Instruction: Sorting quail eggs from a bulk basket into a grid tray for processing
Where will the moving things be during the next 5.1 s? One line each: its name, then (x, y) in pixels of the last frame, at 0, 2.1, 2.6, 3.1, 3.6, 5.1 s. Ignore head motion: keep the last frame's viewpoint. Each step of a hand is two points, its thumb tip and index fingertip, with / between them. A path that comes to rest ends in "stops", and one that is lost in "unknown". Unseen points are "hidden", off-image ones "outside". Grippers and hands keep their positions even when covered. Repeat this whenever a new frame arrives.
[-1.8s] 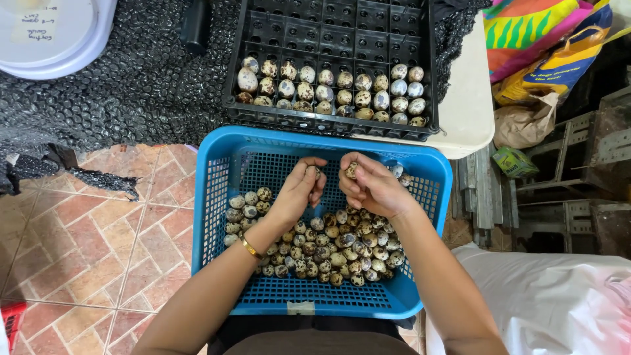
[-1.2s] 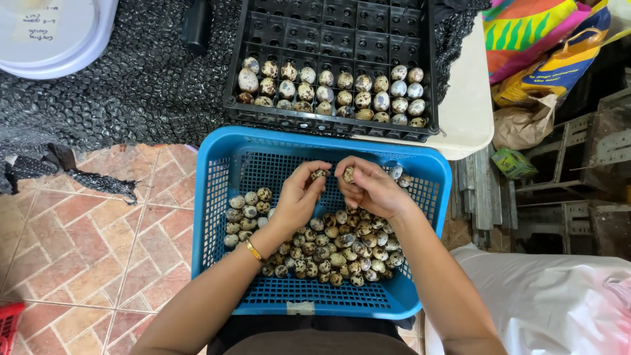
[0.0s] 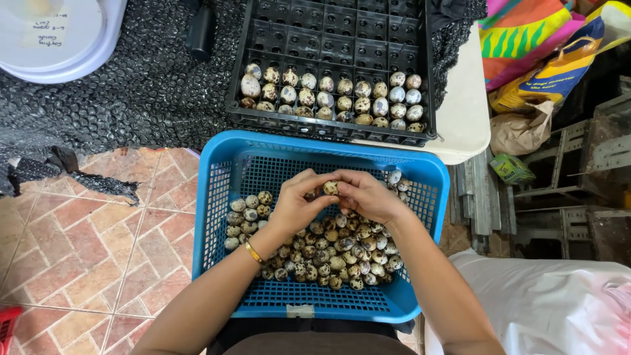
cream quail egg with dark brown blotches: (330, 187) (322, 193) (325, 198) (326, 198) (326, 198) (331, 202)
left hand: (335, 194)/(337, 174) (333, 196)/(328, 193) (335, 203)/(328, 197) (335, 205)/(329, 196) (335, 206)/(329, 200) (338, 211)/(331, 201)

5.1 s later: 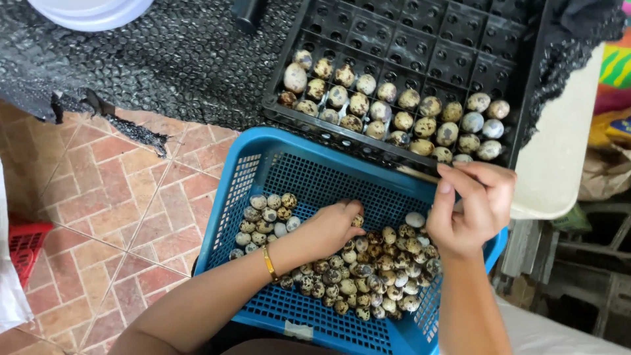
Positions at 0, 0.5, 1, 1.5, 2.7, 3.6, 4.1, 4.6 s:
left hand: (364, 233)/(358, 218) (364, 229)/(358, 216) (361, 225)/(362, 218) (359, 232)/(355, 222) (363, 218)/(367, 214) (346, 186)/(354, 193) (347, 196)/(354, 196) (353, 200)/(357, 196)

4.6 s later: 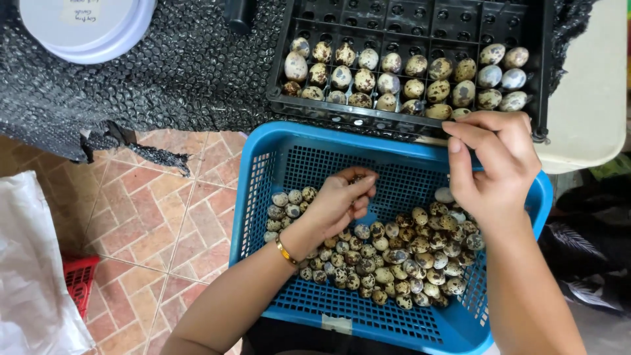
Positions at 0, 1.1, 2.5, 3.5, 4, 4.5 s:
cream quail egg with dark brown blotches: hidden (360, 199) (353, 178) hidden hidden (359, 182)
left hand: (372, 182)/(376, 178) (351, 169)/(389, 193) (359, 175)/(375, 180) (376, 190)/(366, 204) (375, 180)/(378, 199) (378, 189)/(373, 175)
right hand: (456, 134)/(447, 128) (365, 201)/(366, 184) (369, 190)/(367, 173) (366, 208)/(369, 201) (369, 197)/(366, 191) (374, 191)/(363, 176)

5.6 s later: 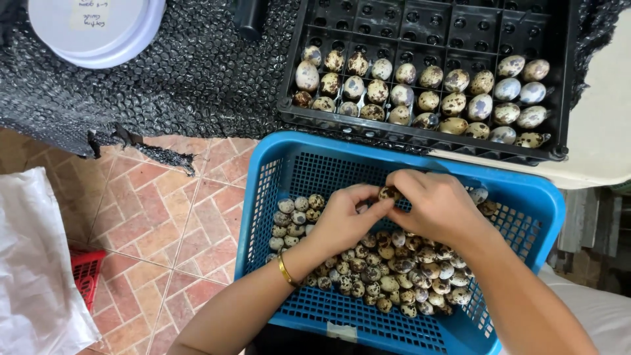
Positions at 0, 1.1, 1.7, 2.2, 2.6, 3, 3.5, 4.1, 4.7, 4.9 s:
cream quail egg with dark brown blotches: (388, 194) (379, 195) (373, 185) (377, 192) (382, 196) (383, 191) (383, 196) (427, 173) (496, 137) (526, 51)
pale quail egg with dark speckles: (363, 209) (359, 202) hidden hidden hidden hidden hidden hidden hidden (362, 191)
left hand: (390, 201)/(391, 199) (388, 201)/(385, 190) (363, 178)/(376, 190) (368, 177)/(377, 201) (372, 183)/(378, 200) (379, 192)/(382, 191) (376, 186)/(381, 200) (376, 187)/(384, 195) (365, 188)/(373, 183) (370, 196)/(378, 182)
right hand: (388, 200)/(388, 186) (375, 205)/(375, 186) (379, 196)/(381, 183) (371, 199)/(369, 180) (371, 204)/(372, 188) (374, 206)/(378, 182) (373, 210)/(373, 185) (375, 205)/(372, 183) (489, 137)/(491, 111) (508, 70)/(518, 36)

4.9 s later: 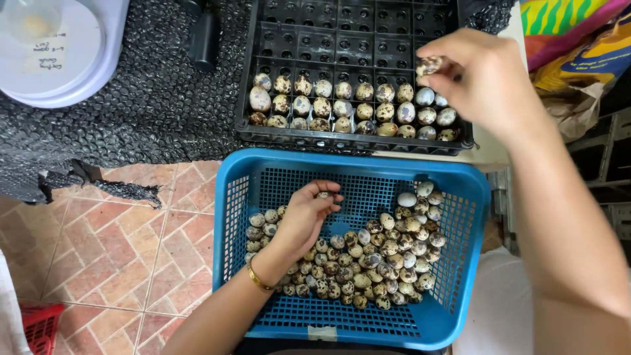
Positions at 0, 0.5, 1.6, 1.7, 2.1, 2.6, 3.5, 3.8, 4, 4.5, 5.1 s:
cream quail egg with dark brown blotches: (430, 67) (405, 75) stops
pale quail egg with dark speckles: (323, 196) (324, 196) (325, 197) (327, 194) (338, 194) (339, 196) (343, 195) (338, 193) (336, 190) stops
left hand: (331, 200)/(337, 187) (330, 197)/(338, 188) (332, 197)/(341, 189) (334, 195)/(341, 189) (342, 199)/(349, 180) (329, 186)/(332, 191) (346, 201)/(344, 183) (344, 199)/(344, 182) (344, 197)/(337, 179) (339, 193)/(334, 175) (335, 194)/(337, 174)
right hand: (420, 83)/(421, 56) (413, 82)/(398, 72) (411, 94)/(405, 87) (413, 93)/(406, 87) (349, 203)/(347, 198) (338, 200)/(331, 186) (346, 181)/(347, 210) (346, 181)/(352, 206) (345, 189)/(352, 202) (350, 183)/(347, 193) (339, 200)/(346, 201)

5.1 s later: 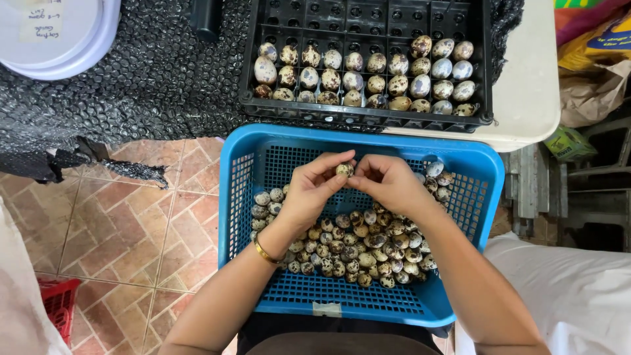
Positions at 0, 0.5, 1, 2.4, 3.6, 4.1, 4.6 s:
pale quail egg with dark speckles: (345, 170) (348, 176) hidden hidden (346, 175) (351, 182) (356, 182)
left hand: (346, 175)/(348, 155) (352, 179)/(353, 164) (349, 173)/(361, 175) (349, 174)/(348, 178) (349, 176)/(359, 173) (345, 167)/(356, 187) (351, 172)/(343, 188)
right hand: (349, 181)/(356, 183) (346, 180)/(340, 164) (341, 185)/(337, 169) (347, 184)/(337, 167) (353, 182)/(342, 156) (341, 191)/(340, 171) (345, 189)/(352, 186)

